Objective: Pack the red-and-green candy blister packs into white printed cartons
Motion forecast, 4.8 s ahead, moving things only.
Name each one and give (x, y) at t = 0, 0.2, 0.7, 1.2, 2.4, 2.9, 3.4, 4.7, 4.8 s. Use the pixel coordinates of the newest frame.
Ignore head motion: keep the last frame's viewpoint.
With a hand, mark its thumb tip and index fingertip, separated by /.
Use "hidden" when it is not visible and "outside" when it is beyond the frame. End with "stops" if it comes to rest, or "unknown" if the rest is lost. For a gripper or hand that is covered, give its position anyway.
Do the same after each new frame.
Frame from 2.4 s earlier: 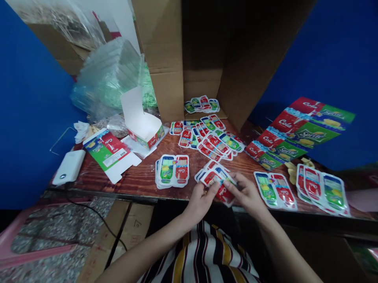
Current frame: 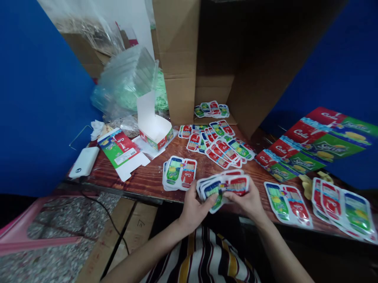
small bunch of red-and-green blister packs: (222, 189) (196, 178) (180, 172) stops
red-and-green candy blister pack: hidden hidden (220, 151) (222, 153) (221, 190) (223, 194) stops
red-and-green candy blister pack: hidden hidden hidden hidden (223, 151) (224, 150) (223, 152) (247, 183) (240, 175)
left hand: (214, 192)/(207, 181) (188, 170)/(184, 167) (174, 165)/(166, 159) (213, 188)/(215, 182) (223, 187)/(222, 184) (221, 193)/(222, 189) (221, 193)/(222, 189) (217, 185)/(219, 185) (216, 186)/(219, 185)
right hand: (222, 193)/(232, 182) (199, 175)/(203, 167) (217, 152)/(225, 143) (230, 156)/(230, 151) (232, 164)/(232, 157) (220, 163)/(225, 153) (224, 160)/(222, 149) (264, 170)/(239, 163) (261, 167)/(237, 159)

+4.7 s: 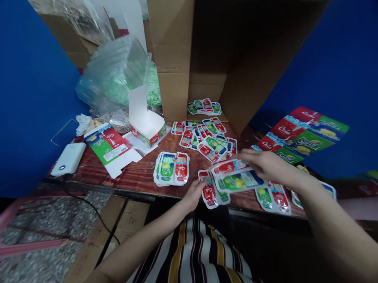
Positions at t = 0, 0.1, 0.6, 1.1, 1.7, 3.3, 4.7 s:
stack of red-and-green blister packs: (171, 171) (171, 171) (171, 171) (171, 171) (171, 171) (172, 173) (189, 172)
red-and-green candy blister pack: (236, 175) (230, 168) (239, 174) (222, 192) (220, 176) (173, 169) hidden
left hand: (209, 179)/(211, 179) (208, 179)/(211, 179) (208, 177)/(210, 178) (222, 193)/(219, 185) (215, 181)/(214, 175) (172, 169)/(161, 162) (186, 181)/(178, 167)
right hand: (252, 163)/(230, 157) (249, 161)/(228, 153) (244, 159)/(233, 156) (213, 178)/(204, 169) (223, 181)/(231, 154) (175, 164)/(182, 156) (195, 183)/(214, 155)

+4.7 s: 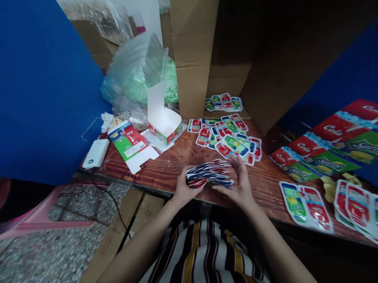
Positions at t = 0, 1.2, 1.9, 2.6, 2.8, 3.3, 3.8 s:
right hand: (214, 187)/(238, 157) (220, 189)/(228, 190) (216, 186)/(220, 172) (217, 186)/(218, 177) stops

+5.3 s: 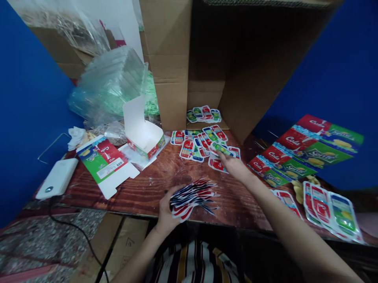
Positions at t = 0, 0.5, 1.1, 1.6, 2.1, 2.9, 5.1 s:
red-and-green candy blister pack: hidden (221, 156) (221, 155) (187, 172) (187, 181) hidden hidden
left hand: (190, 206)/(185, 188) (190, 206)/(185, 188) (190, 206)/(185, 188) (192, 206)/(186, 189) (191, 204)/(183, 188) (191, 200)/(182, 185) (182, 191)/(183, 186)

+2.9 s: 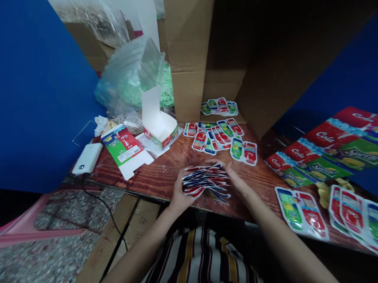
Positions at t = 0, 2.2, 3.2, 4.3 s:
stack of red-and-green blister packs: (206, 182) (199, 184) (198, 185) (205, 174)
left hand: (202, 189)/(194, 174) (194, 179)/(195, 175) (194, 171)/(196, 180) (199, 184)/(196, 155)

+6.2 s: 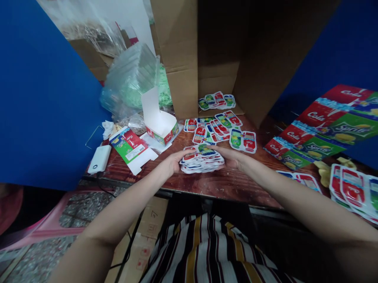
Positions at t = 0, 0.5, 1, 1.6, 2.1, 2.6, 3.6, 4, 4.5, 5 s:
stack of red-and-green blister packs: (201, 159) (199, 159) (197, 158) (188, 145) (186, 147) (187, 149) (183, 135) (181, 138) (199, 169) (184, 148)
open white printed carton: (162, 127) (162, 127) (162, 127) (162, 127) (162, 127) (162, 127) (162, 127) (164, 129) (191, 159) (183, 159)
left hand: (198, 152)/(199, 156) (194, 151)/(196, 156) (192, 150)/(194, 155) (184, 138)/(185, 137) (180, 138)/(185, 143) (180, 140)/(183, 145) unknown

